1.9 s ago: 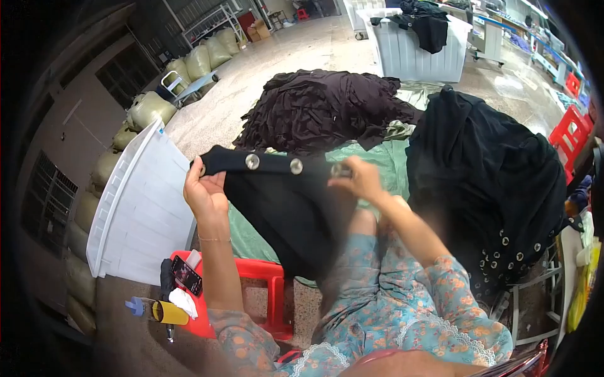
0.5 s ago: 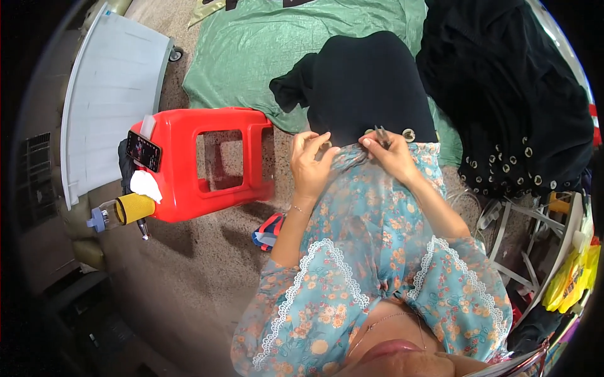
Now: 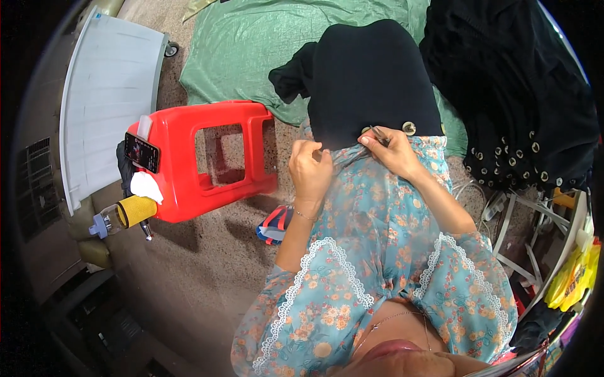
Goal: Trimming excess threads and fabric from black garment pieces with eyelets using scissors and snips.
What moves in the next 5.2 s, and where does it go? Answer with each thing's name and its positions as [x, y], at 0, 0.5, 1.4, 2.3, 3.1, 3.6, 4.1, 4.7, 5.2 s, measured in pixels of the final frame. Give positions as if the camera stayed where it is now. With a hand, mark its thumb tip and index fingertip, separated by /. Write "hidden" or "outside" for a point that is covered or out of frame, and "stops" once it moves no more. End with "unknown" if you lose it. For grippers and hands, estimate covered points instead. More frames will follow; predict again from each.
black garment with metal buttons: [366, 82] [367, 83] [369, 84] [371, 77] [375, 78] [379, 79] [376, 79] stops
metal thread snips: [379, 135] [374, 141] [326, 153] [421, 133] [370, 133] [410, 130] [393, 129] [382, 130] [364, 137]
left hand: [326, 151]/[319, 146] [319, 152]/[317, 150] [314, 148]/[314, 150] [359, 135]/[363, 121] [358, 124]/[356, 125] [371, 143]/[360, 136] [366, 141]/[361, 130] [348, 140]/[347, 137] [342, 129]/[343, 131]
right hand: [363, 139]/[364, 144] [362, 146]/[365, 146] [330, 148]/[331, 170] [434, 124]/[407, 137] [374, 128]/[369, 151] [419, 124]/[398, 139] [402, 124]/[386, 142] [389, 128]/[378, 146] [374, 133]/[365, 158]

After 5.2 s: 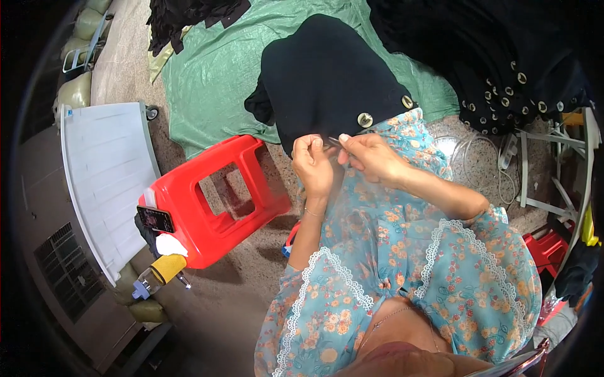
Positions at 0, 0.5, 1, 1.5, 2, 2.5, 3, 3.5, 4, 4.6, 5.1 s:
metal thread snips: [336, 141] [328, 142] [384, 117] [391, 123] [384, 124] [376, 126] [418, 105] [399, 109] [394, 111] [360, 130] [358, 128]
left hand: [317, 138]/[319, 140] [315, 140]/[318, 140] [308, 138]/[314, 137] [340, 134]/[339, 118] [340, 136]/[339, 133] [308, 132]/[312, 135] [374, 126]/[368, 101] [367, 130]/[361, 122] [354, 123]/[355, 123] stops
right hand: [343, 134]/[345, 161] [332, 137]/[338, 163] [393, 107]/[376, 128] [399, 113]/[383, 133] [391, 117]/[377, 137] [380, 119]/[371, 143] [423, 99]/[405, 112] [402, 109]/[390, 124] [401, 110]/[388, 127] [367, 126]/[363, 150] [364, 126]/[363, 148]

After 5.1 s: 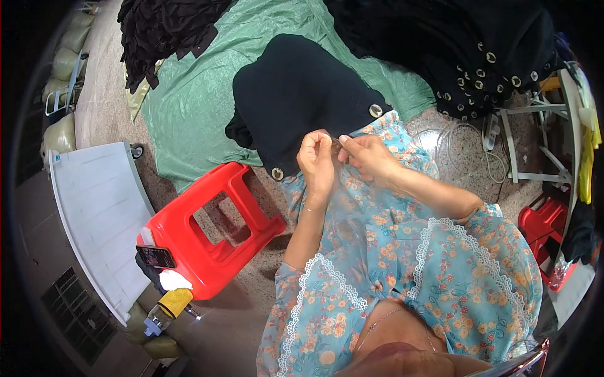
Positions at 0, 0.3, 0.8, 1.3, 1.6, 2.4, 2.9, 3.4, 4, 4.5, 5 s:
metal thread snips: [336, 140] [349, 137] [410, 106] [404, 102] [410, 90] [386, 89] [357, 130] [350, 132] [347, 126] [358, 115] [352, 117]
left hand: [327, 136]/[328, 136] [321, 132]/[328, 133] [364, 117]/[368, 103] [342, 142]/[334, 131] [274, 149]/[267, 140] [283, 132]/[283, 126] [327, 117]/[328, 117] [323, 116]/[324, 120] [332, 139]/[330, 147] [344, 132]/[332, 127] [325, 132]/[323, 134]
right hand: [342, 137]/[344, 159] [354, 135]/[353, 159] [418, 95]/[398, 107] [407, 90]/[394, 103] [402, 90]/[397, 97] [377, 90]/[373, 97] [364, 123]/[352, 144] [356, 124]/[349, 147] [356, 123]/[351, 144] [365, 113]/[353, 129] [359, 119]/[350, 135]

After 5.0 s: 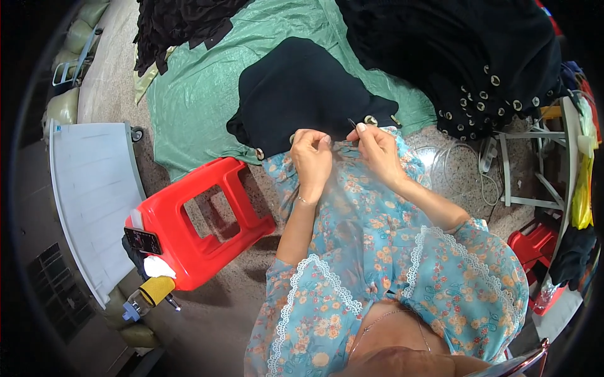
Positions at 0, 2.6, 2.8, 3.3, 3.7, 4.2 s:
metal thread snips: [354, 124] [379, 124] [375, 125] [352, 143] stops
left hand: [326, 137]/[323, 138] [351, 144]/[348, 137] [347, 142]/[345, 137] [340, 135]/[340, 138] [337, 134]/[339, 140] [342, 136]/[339, 138]
right hand: [361, 126]/[351, 142] [385, 126]/[372, 141] [381, 128]/[370, 143] [359, 143]/[355, 165] stops

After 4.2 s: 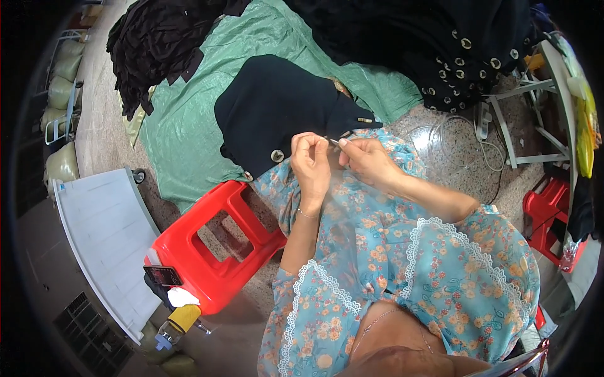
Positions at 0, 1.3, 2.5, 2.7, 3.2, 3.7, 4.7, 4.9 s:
black garment with metal buttons: [277, 109] [278, 110] [274, 111] [278, 110] [277, 110] [277, 111] [226, 178] [226, 178]
metal thread snips: [334, 142] [380, 111] [374, 127] [383, 125] [351, 140] [353, 135] [263, 206] [252, 221]
left hand: [324, 140]/[321, 143] [361, 147]/[354, 129] [338, 142]/[337, 143] [338, 135]/[336, 137] [340, 132]/[339, 135] [343, 132]/[341, 136] [298, 188]/[292, 179] [253, 230]/[257, 226]
right hand: [343, 141]/[344, 162] [370, 114]/[374, 124] [360, 129]/[365, 137] [371, 124]/[366, 134] [359, 138]/[357, 160] [360, 133]/[359, 154] [282, 184]/[275, 185] [267, 213]/[252, 204]

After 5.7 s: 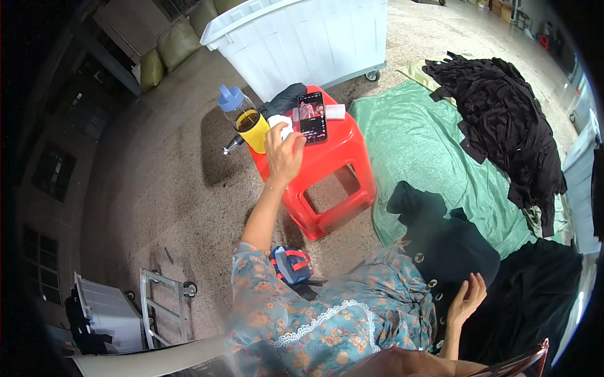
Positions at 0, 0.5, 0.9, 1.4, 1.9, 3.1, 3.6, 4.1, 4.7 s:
black garment with metal buttons: [453, 253] [459, 258] [456, 260] [442, 253] [443, 267] [444, 258] [445, 256] [442, 250] [438, 249]
metal thread snips: [324, 193] [282, 154] stops
left hand: [303, 139]/[298, 136] [337, 143]/[329, 130] [394, 270]/[400, 258] [380, 265]/[381, 258] [385, 263]/[384, 259] [304, 130]/[309, 121] [299, 122]/[297, 113] [302, 117]/[301, 112] [384, 225]/[386, 206]
right hand: [467, 283]/[472, 275] [455, 304]/[465, 295] [432, 333]/[444, 321] [422, 348]/[431, 340] [411, 346]/[416, 341] [421, 351]/[424, 353] [484, 251]/[488, 246] [470, 210]/[470, 213] [467, 212]/[466, 215]

